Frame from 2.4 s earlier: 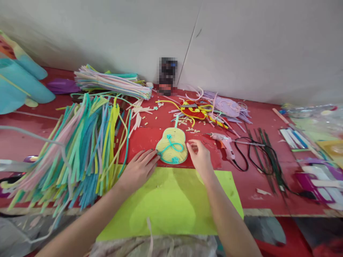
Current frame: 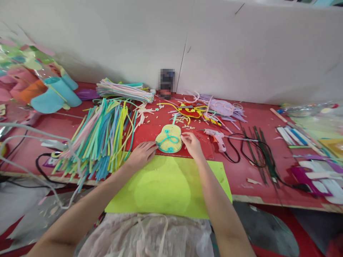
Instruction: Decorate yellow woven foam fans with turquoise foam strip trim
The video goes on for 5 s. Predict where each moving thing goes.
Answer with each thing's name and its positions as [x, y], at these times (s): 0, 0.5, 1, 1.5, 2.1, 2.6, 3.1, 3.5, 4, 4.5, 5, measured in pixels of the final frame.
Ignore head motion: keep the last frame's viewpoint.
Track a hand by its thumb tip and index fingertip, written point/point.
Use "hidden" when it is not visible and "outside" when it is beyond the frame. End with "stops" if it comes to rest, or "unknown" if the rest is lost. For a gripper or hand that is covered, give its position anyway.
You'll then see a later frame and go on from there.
yellow woven fan with turquoise trim: [170, 138] [170, 138] [171, 133] [173, 128] [171, 127] [170, 121] stops
left hand: [155, 152]/[160, 147] [156, 146]/[160, 144] [154, 131]/[156, 132] [161, 140]/[161, 140] [160, 138]/[160, 137] [161, 136]/[161, 133] stops
right hand: [183, 136]/[183, 135] [176, 137]/[182, 126] [178, 132]/[184, 121] [180, 129]/[189, 119] [185, 127]/[183, 122] [165, 136]/[168, 130] stops

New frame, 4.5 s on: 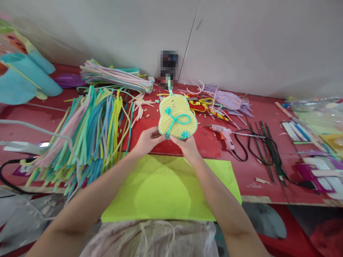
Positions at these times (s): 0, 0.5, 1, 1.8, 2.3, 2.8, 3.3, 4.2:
right hand: [171, 137]/[173, 128] [173, 135]/[173, 128] [184, 129]/[183, 125] stops

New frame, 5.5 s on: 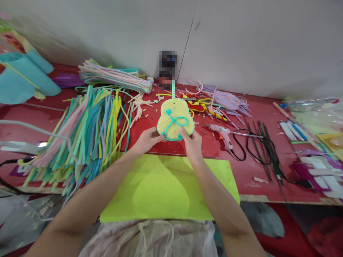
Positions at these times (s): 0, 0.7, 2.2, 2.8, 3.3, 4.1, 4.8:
yellow woven fan with turquoise trim: [175, 118] [175, 118] [177, 118] [169, 119] [167, 141] [168, 144] [168, 144]
left hand: [166, 136]/[166, 132] [165, 136]/[166, 131] [163, 133]/[162, 132] [159, 129]/[159, 121] [156, 130]/[160, 132] [161, 132]/[162, 128] [162, 133]/[163, 128]
right hand: [181, 129]/[180, 125] [181, 129]/[180, 126] [184, 127]/[181, 125] [174, 133]/[176, 123] [184, 129]/[176, 133] [186, 127]/[184, 135] [184, 129]/[179, 131]

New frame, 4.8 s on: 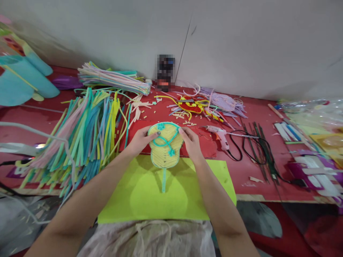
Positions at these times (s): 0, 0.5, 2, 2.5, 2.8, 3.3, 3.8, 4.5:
right hand: [181, 130]/[177, 132] [178, 131]/[177, 133] [172, 134]/[173, 134] stops

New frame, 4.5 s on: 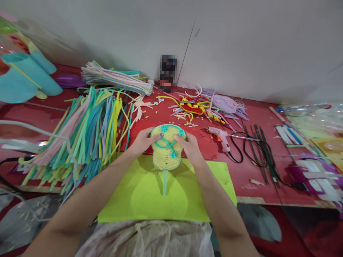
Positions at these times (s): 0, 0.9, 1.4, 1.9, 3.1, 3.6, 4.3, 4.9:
yellow woven fan with turquoise trim: [167, 148] [168, 150] [167, 150] [169, 148] [169, 148] [162, 130] [167, 129] [170, 131]
left hand: [163, 135]/[164, 132] [164, 137]/[165, 134] [161, 132]/[161, 136] [161, 133]/[160, 129] [156, 128]/[158, 132] [147, 122]/[147, 123] [154, 128]/[154, 129] [156, 129]/[155, 130]
right hand: [175, 136]/[174, 135] [173, 136]/[174, 136] [176, 132]/[177, 139] [179, 131]/[181, 139] [179, 131]/[182, 140] [172, 143]/[171, 134] [227, 134]/[228, 135] [227, 135]/[228, 140]

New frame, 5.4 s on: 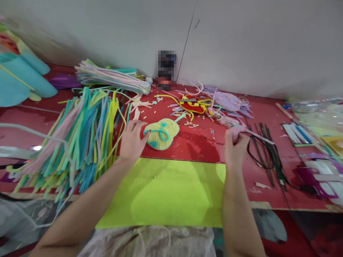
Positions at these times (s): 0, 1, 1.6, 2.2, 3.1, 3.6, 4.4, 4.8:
pink hot glue gun: [222, 131] [203, 124] [214, 127] [203, 129] [193, 134] stops
left hand: [150, 133]/[149, 125] [157, 126]/[158, 121] [162, 127]/[159, 123] [161, 136]/[159, 133] [162, 141]/[164, 138] stops

